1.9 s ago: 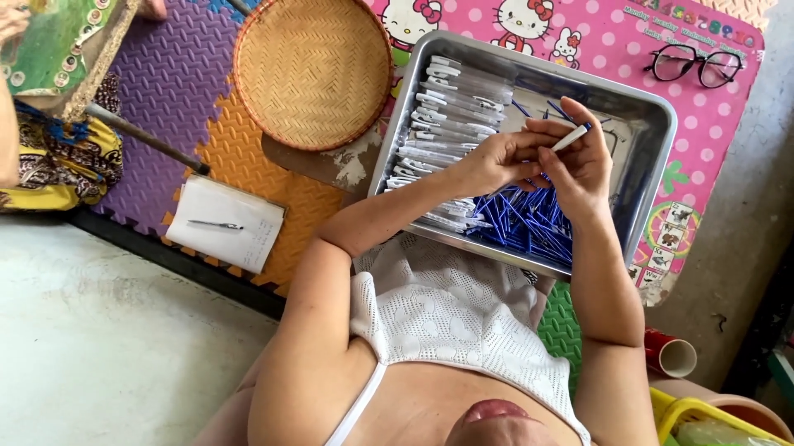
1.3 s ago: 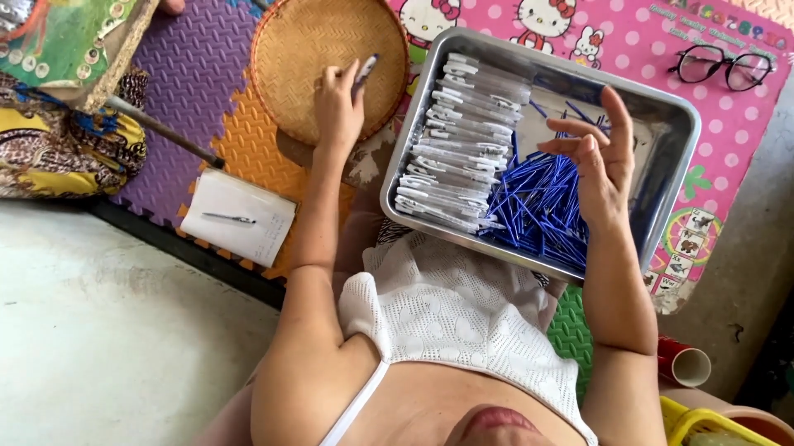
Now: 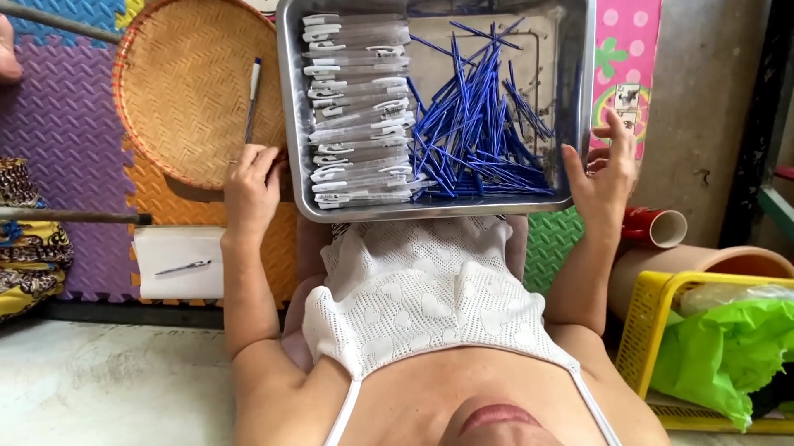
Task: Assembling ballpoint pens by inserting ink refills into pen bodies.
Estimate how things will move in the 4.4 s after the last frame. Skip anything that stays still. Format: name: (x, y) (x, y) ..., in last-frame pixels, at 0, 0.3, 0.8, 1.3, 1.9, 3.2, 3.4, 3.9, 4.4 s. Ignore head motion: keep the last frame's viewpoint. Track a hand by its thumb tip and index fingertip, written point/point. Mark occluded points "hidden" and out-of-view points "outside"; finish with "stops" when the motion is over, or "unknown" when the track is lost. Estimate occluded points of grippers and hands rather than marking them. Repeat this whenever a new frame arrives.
blue ink refill: hidden hidden (528, 37) (611, 92) (629, 139) (569, 163) (539, 161) (531, 152) (527, 160)
left hand: (283, 165)/(279, 157) (281, 170)/(278, 143) (441, 64)/(458, 55) (448, 67)/(464, 66) (520, 41)/(524, 33) (511, 155)/(520, 150) (516, 175)/(530, 161) (374, 82)/(381, 77) (373, 71)/(365, 64)
right hand: (565, 148)/(611, 112) (583, 133)/(619, 96) (522, 32)/(522, 26) (625, 118)/(639, 110) (652, 159)/(662, 153) (590, 168)/(595, 165) (567, 160)/(554, 151) (570, 156)/(562, 143) (558, 157)/(548, 149)

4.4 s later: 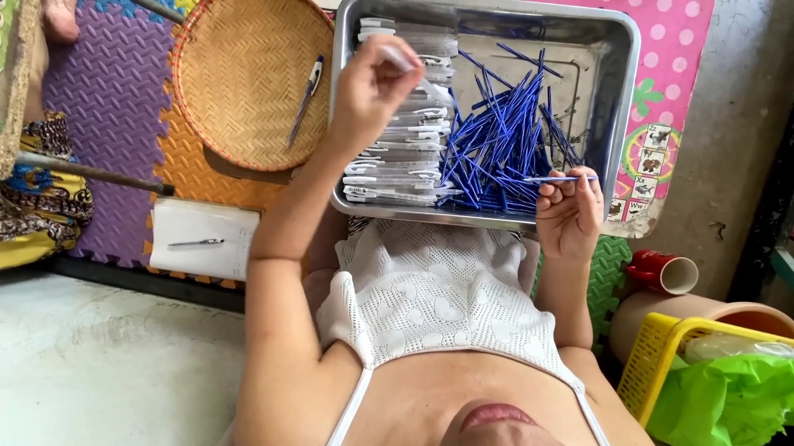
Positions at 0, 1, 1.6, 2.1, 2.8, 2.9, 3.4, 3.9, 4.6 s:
clear pen with white clip: (413, 74) (448, 137) (448, 139) (458, 202) (418, 196) (421, 196) (422, 192) (432, 190) (474, 189)
blue ink refill: (555, 180) (557, 184) (562, 180) (486, 201) hidden hidden hidden hidden hidden
blue pen plunger: hidden hidden hidden hidden hidden hidden (484, 97) (526, 97) (550, 134)
left hand: (420, 72)/(414, 64) (420, 121)/(415, 108) (422, 130)/(416, 120) (446, 210)/(459, 184) (416, 215)/(430, 196) (419, 215)/(433, 196) (419, 210)/(433, 193) (430, 207)/(444, 188) (465, 208)/(486, 184)
right hand: (585, 181)/(577, 171) (589, 190)/(580, 180) (586, 191)/(579, 181) (524, 203)/(512, 196) (519, 118)/(516, 108) (497, 102)/(494, 91) (492, 101)/(491, 88) (529, 103)/(537, 64) (567, 136)/(588, 110)

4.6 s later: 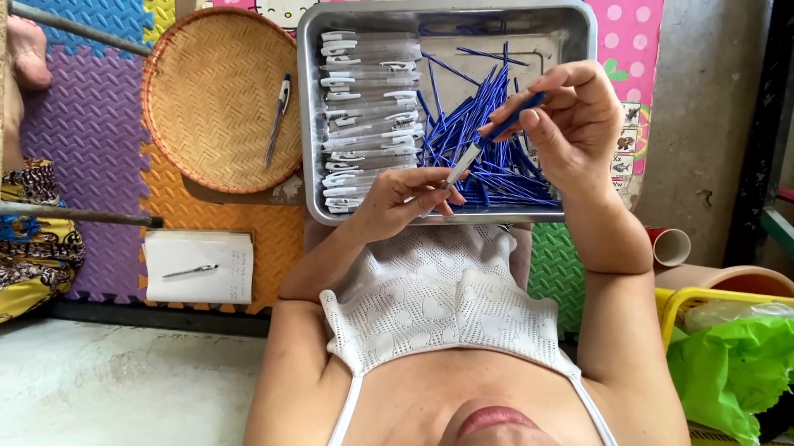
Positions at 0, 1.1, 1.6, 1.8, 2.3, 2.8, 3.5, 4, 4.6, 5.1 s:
clear pen with white clip: (278, 120) (278, 120) (278, 120) (278, 120) (278, 120) (278, 120) (258, 109) (202, 105) stops
clear pen with white clip: (449, 181) (449, 172) (451, 162) (451, 173) (468, 199) (439, 194) (247, 111) (189, 106) stops
blue ink refill: hidden hidden hidden hidden hidden hidden hidden hidden (473, 61) (513, 143)
blue pen plunger: (511, 118) (478, 113) (480, 127) (490, 155) (517, 183) (486, 176) (255, 67) (194, 63) stops
left hand: (444, 201)/(460, 175) (442, 188)/(459, 165) (442, 179)/(454, 164) (437, 181)/(450, 168) (452, 207)/(464, 195) (422, 195)/(432, 178) (248, 114)/(240, 89) (212, 99)/(182, 70) (454, 43)/(455, 43) (488, 139)/(505, 141)
right hand: (528, 118)/(544, 89) (492, 134)/(476, 103) (439, 166)/(437, 146) (481, 177)/(442, 150) (508, 197)/(475, 187) (464, 200)/(488, 137) (506, 169)/(530, 131) (505, 168)/(526, 131) (506, 172)/(508, 151) (513, 173)/(528, 138)

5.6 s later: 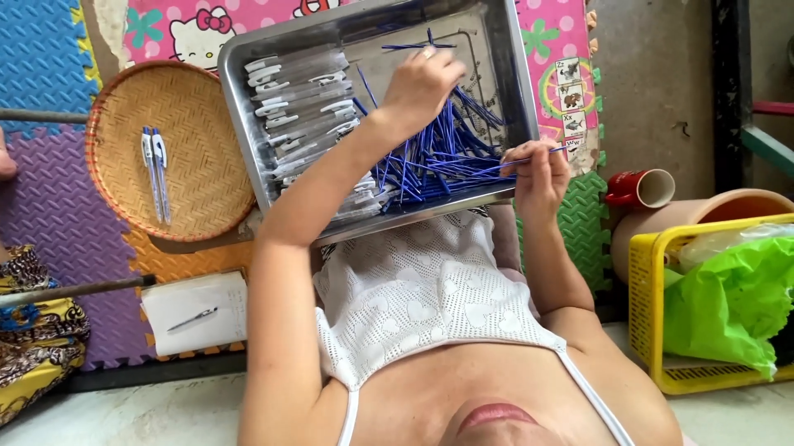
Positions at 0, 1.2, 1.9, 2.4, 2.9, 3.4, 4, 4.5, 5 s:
clear pen with white clip: hidden hidden hidden hidden hidden (319, 144) (330, 157) (337, 179) (382, 238)
blue ink refill: (531, 156) hidden (475, 193) (466, 202) (441, 213) (464, 181) (466, 172) (451, 181) hidden
left hand: (450, 77)/(458, 69) (361, 181)/(356, 171) (415, 215)/(417, 205) (412, 221)/(415, 210) (416, 219)/(417, 211) (330, 137)/(336, 132) (341, 155)/(345, 128) (351, 179)/(371, 164) (385, 254)/(390, 220)
right hand: (544, 148)/(530, 154) outside/(793, 190) (470, 200)/(462, 192) (453, 208)/(455, 205) (452, 213)/(435, 211) (481, 176)/(471, 175) (485, 173)/(474, 169) (453, 181)/(441, 180) (403, 213)/(431, 153)

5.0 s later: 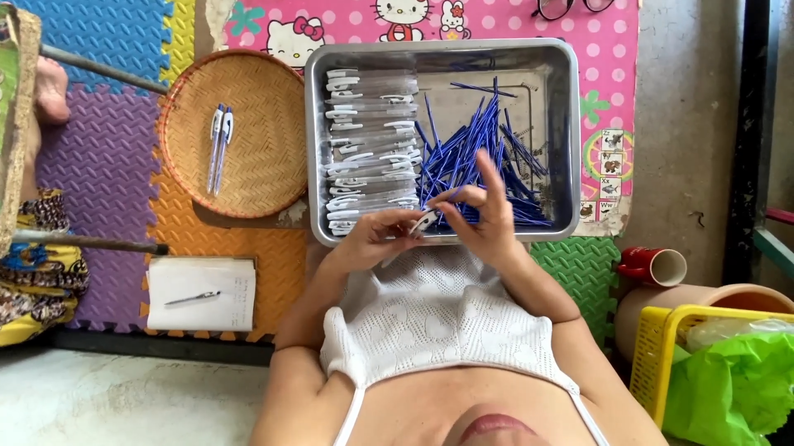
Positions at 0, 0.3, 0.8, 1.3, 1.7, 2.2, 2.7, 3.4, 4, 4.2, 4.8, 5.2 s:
clear pen with white clip: (418, 228) (403, 219) (392, 219) (396, 222) (400, 228) (433, 203) (457, 203) (462, 191) (465, 167) (474, 164) stops
blue pen plunger: hidden hidden hidden hidden (512, 145) (531, 163) (525, 165) (503, 163) (509, 138) (517, 130) stops
left hand: (415, 246)/(427, 214) (395, 237)/(403, 206) (389, 234)/(395, 196) (393, 235)/(402, 198) (397, 239)/(406, 203) (435, 216)/(437, 179) (469, 212)/(476, 183) (466, 193)/(476, 177) (472, 190)/(474, 152) (467, 194)/(473, 157) (470, 194)/(477, 156) (474, 188)/(477, 151)
right hand: (443, 207)/(484, 153) (410, 229)/(404, 189) (511, 165)/(516, 154) (521, 142)/(523, 134) (521, 154)/(516, 133) (542, 162)/(552, 151) (544, 158)/(556, 149) (503, 156)/(498, 158) (501, 135)/(503, 140) (527, 117)/(521, 125) (527, 125)/(519, 125) (511, 126)/(512, 127)

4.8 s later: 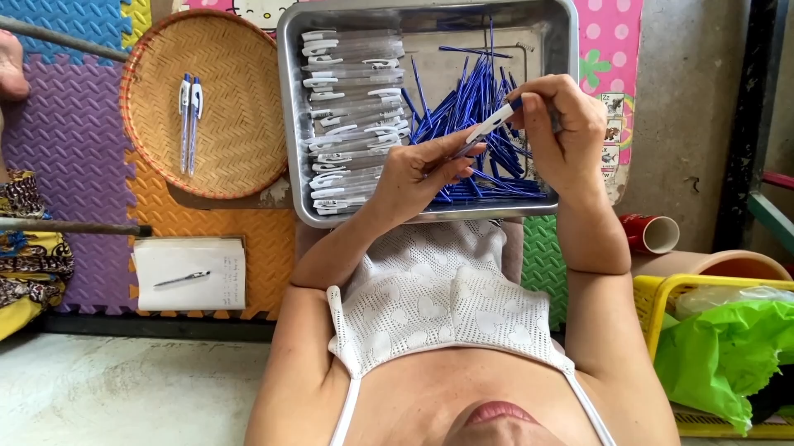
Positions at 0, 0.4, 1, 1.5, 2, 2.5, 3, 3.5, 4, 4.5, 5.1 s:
clear pen with white clip: (475, 136) (473, 135) (465, 149) (464, 139) (474, 138) (468, 165) (466, 173) (184, 109) (187, 111) (187, 101) (187, 101)
blue pen plunger: (517, 103) (514, 100) (511, 117) (504, 108) (514, 116) (511, 155) (514, 156) (183, 63) (187, 70) (192, 57) (192, 57)
left hand: (466, 169)/(473, 128) (469, 162)/(473, 123) (462, 162)/(472, 133) (460, 170)/(465, 130) (458, 152)/(467, 128) (454, 164)/(458, 161) (455, 177)/(462, 171) (190, 131)/(178, 109) (194, 132)/(182, 105) (299, 72)/(291, 51) (438, 92)/(446, 86)
right hand: (528, 93)/(520, 93) (511, 95)/(513, 96) (525, 107)/(511, 107) (507, 102)/(509, 98) (456, 141)/(464, 108) (520, 152)/(473, 155) (457, 185)/(481, 124) outside (566, 144)/(577, 122) (506, 155)/(504, 138) (476, 180)/(474, 167)

